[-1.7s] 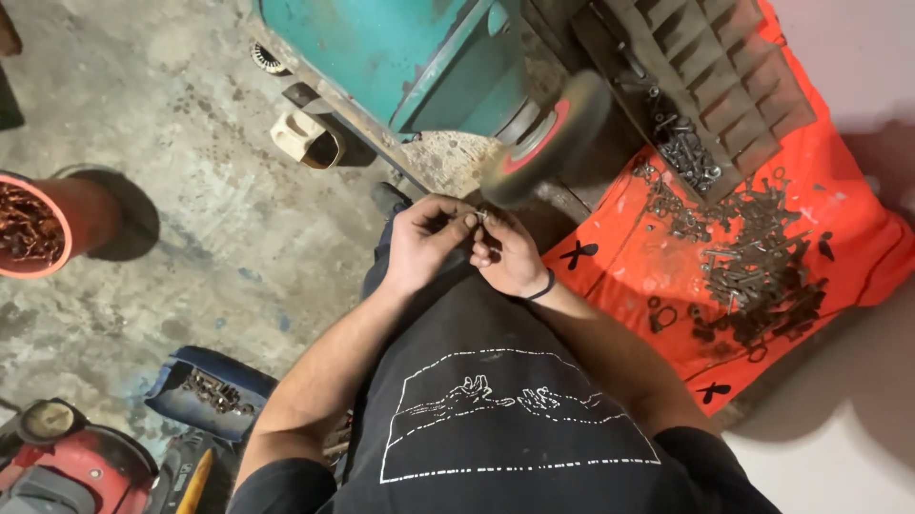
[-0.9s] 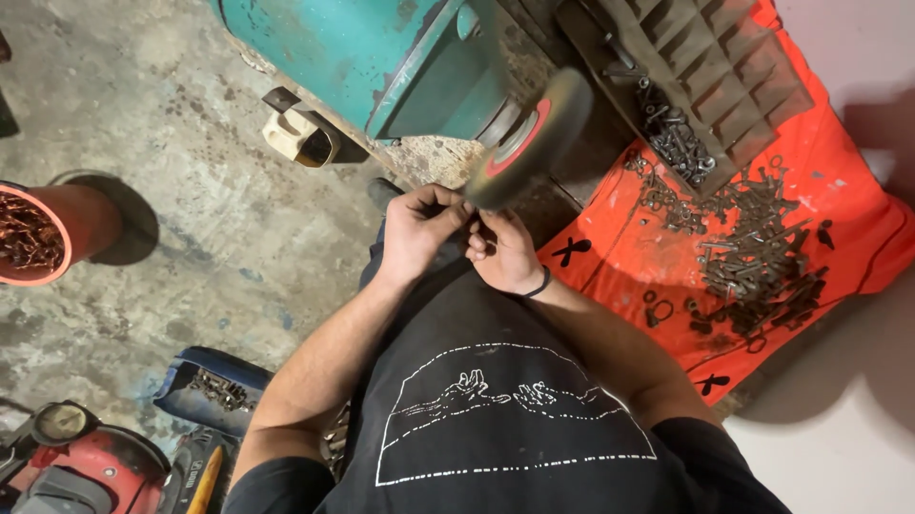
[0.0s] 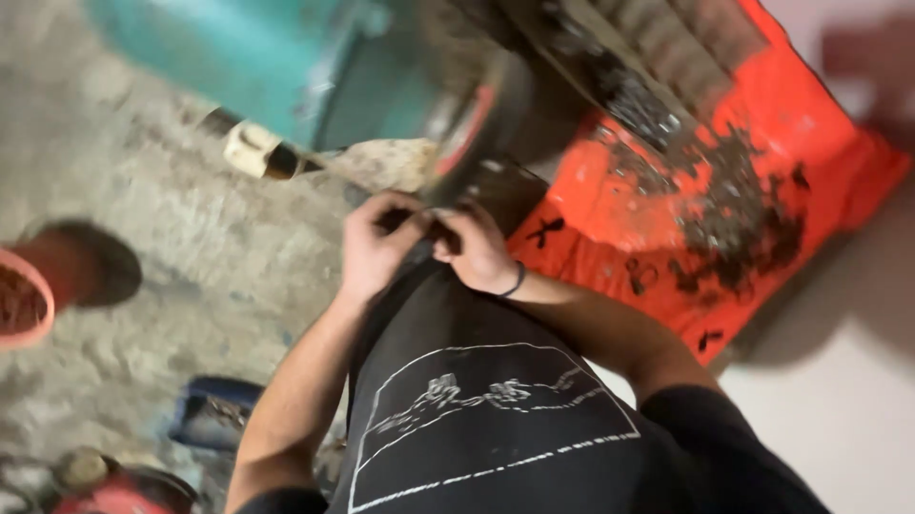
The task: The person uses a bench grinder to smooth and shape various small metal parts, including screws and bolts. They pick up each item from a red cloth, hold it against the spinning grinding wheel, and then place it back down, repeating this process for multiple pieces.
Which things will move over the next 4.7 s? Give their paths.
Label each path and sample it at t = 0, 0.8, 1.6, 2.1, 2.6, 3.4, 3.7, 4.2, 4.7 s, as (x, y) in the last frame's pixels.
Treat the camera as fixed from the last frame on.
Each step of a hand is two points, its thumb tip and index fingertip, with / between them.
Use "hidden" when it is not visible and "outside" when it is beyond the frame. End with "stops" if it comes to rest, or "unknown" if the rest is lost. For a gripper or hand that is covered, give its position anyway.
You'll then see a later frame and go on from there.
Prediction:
small metal bolt: (430, 216) (435, 236) (428, 238) (422, 236) (418, 235) (410, 231) stops
left hand: (424, 217)/(423, 217) (425, 235)/(426, 234) (420, 229)/(419, 227) (417, 235)/(416, 227) (410, 237)/(409, 234) (404, 228)/(403, 224) (407, 236)/(401, 227) (406, 225)/(410, 231) (400, 220)/(404, 228)
right hand: (452, 210)/(443, 214) (453, 234)/(441, 233) (444, 228)/(433, 228) (439, 230)/(428, 229) (429, 238)/(425, 231) (428, 226)/(421, 224) stops

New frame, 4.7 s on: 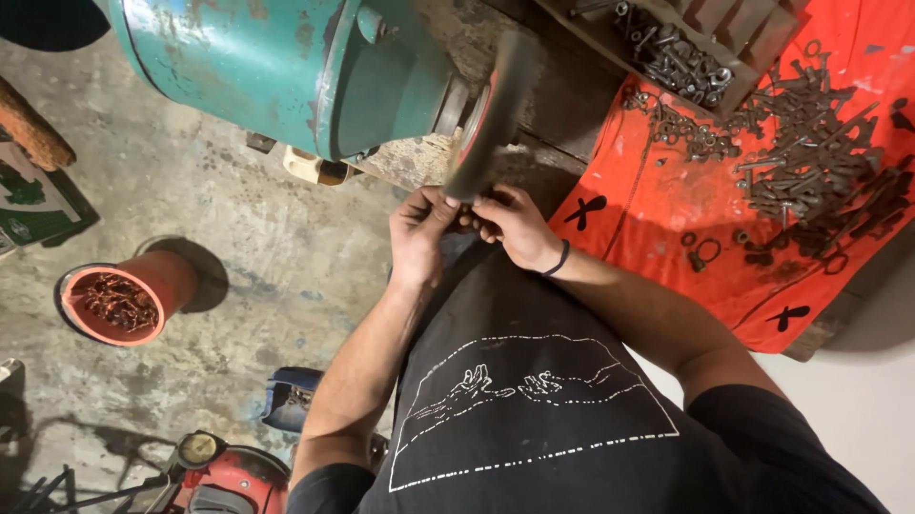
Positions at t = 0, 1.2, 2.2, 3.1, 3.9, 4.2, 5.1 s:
small metal bolt: (463, 204) (552, 241) hidden hidden hidden hidden hidden
long steel bolt: hidden hidden hidden (567, 216) (470, 198) (462, 194) (494, 201)
left hand: (450, 197)/(456, 204) (554, 252)/(551, 245) (577, 214)/(578, 201) (546, 224)/(548, 216) (444, 204)/(443, 201) (437, 196)/(440, 201) (467, 204)/(472, 210)
right hand: (478, 201)/(472, 204) (562, 230)/(555, 234) (719, 176)/(735, 155) (596, 213)/(593, 206) (485, 202)/(487, 206) (478, 200)/(482, 204) (509, 206)/(509, 200)

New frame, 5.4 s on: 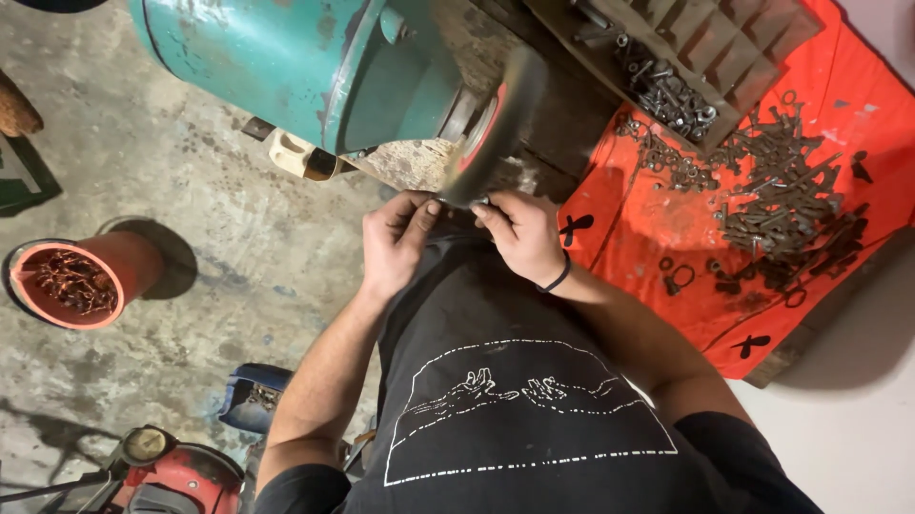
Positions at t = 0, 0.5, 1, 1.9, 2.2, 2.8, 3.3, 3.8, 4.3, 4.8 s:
long steel bolt: (463, 201) (442, 195) (472, 193) (434, 189) (448, 192) (474, 188) (441, 187) (443, 187) (470, 187) (445, 185)
left hand: (435, 205)/(441, 208) (422, 201)/(424, 202) (443, 198)/(445, 205) (413, 196)/(415, 205) (421, 194)/(425, 199) (450, 196)/(447, 208) (421, 196)/(423, 201) (418, 190)/(421, 197) (443, 193)/(438, 204) (421, 189)/(424, 197)
right hand: (478, 204)/(480, 201) (465, 199)/(468, 196) (487, 196)/(494, 185) (454, 195)/(458, 189) (467, 194)/(474, 188) (499, 189)/(495, 195) (466, 192)/(468, 197) (463, 194)/(467, 190) (488, 192)/(494, 181) (464, 191)/(472, 186)

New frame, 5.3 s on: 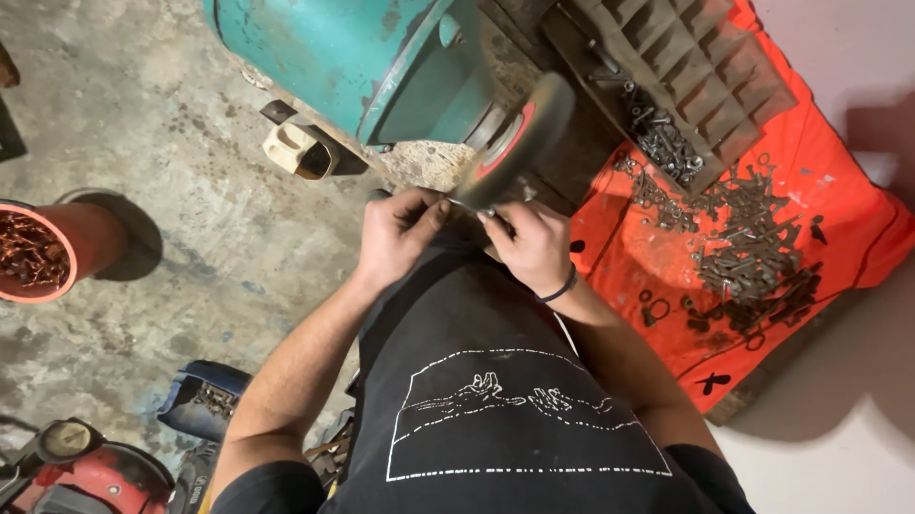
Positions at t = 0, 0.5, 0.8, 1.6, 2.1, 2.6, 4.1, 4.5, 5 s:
long steel bolt: (469, 207) (469, 209) (453, 203) (470, 217) (477, 218) (475, 218) (474, 227) (474, 218) (481, 214)
left hand: (443, 206)/(445, 211) (443, 207)/(441, 218) (434, 203)/(435, 207) (469, 225)/(476, 216) (474, 222)/(485, 220) (471, 223)/(478, 216) (470, 241)/(477, 225) (471, 225)/(483, 215) (475, 218)/(482, 224)
right hand: (485, 213)/(494, 209) (487, 212)/(498, 208) (477, 211)/(485, 205) (480, 233)/(484, 230) (495, 228)/(499, 252) (479, 233)/(477, 239) (486, 232)/(490, 221) (485, 228)/(490, 220) (490, 220)/(494, 213)

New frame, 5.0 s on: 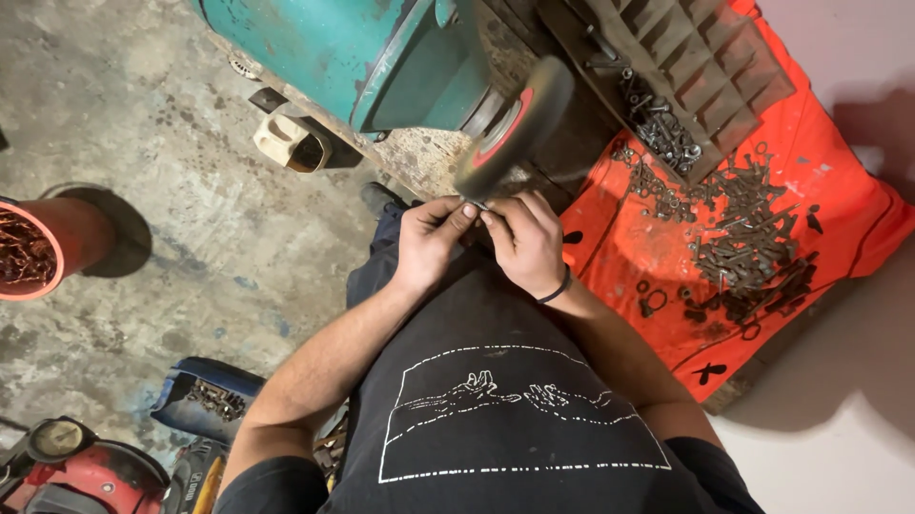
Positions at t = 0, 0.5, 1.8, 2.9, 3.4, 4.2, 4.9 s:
left hand: (472, 210)/(479, 216) (468, 209)/(473, 211) (476, 209)/(475, 211) (466, 199)/(462, 209) (468, 203)/(460, 213) (532, 285)/(528, 277) (598, 277)/(583, 268)
right hand: (486, 212)/(491, 204) (484, 212)/(487, 206) (497, 208)/(499, 227) (477, 208)/(475, 230) (476, 211)/(469, 223) (715, 186)/(728, 183) (623, 190)/(625, 182)

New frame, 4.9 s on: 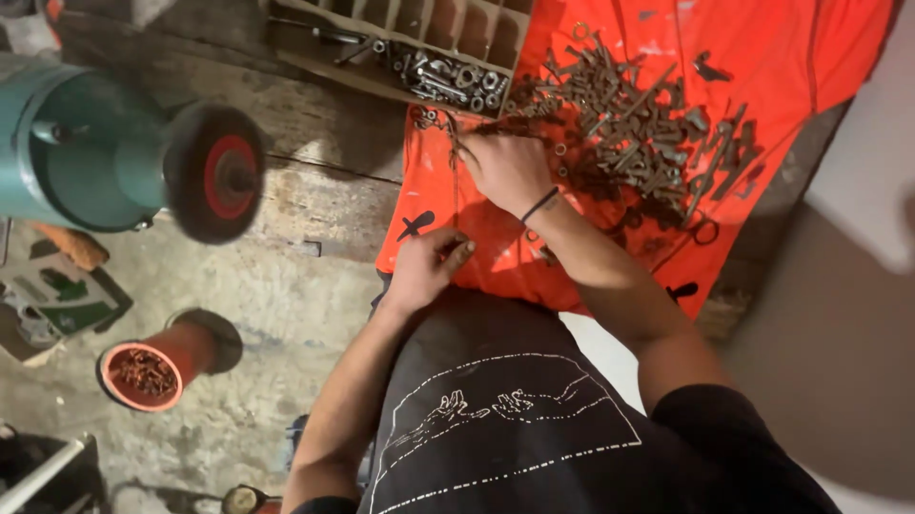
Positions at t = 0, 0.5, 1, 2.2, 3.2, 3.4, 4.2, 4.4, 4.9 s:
short metal screw: hidden hidden (409, 239) (334, 250) (337, 246) (337, 248) (343, 240) (334, 241) (327, 241)
left hand: (472, 247)/(463, 242) (443, 261)/(441, 257) (389, 262)/(392, 250) (306, 267)/(302, 260) (302, 258)/(305, 253) (308, 255)/(314, 252) (317, 246)/(329, 246) (306, 249)/(315, 245) (302, 250)/(306, 245)
right hand: (460, 150)/(462, 141) (446, 158)/(468, 144) (430, 222)/(425, 221) (360, 234)/(360, 250) (367, 230)/(365, 237) (366, 232)/(361, 236) (370, 227)/(369, 228) (364, 229)/(361, 235) (359, 228)/(357, 244)

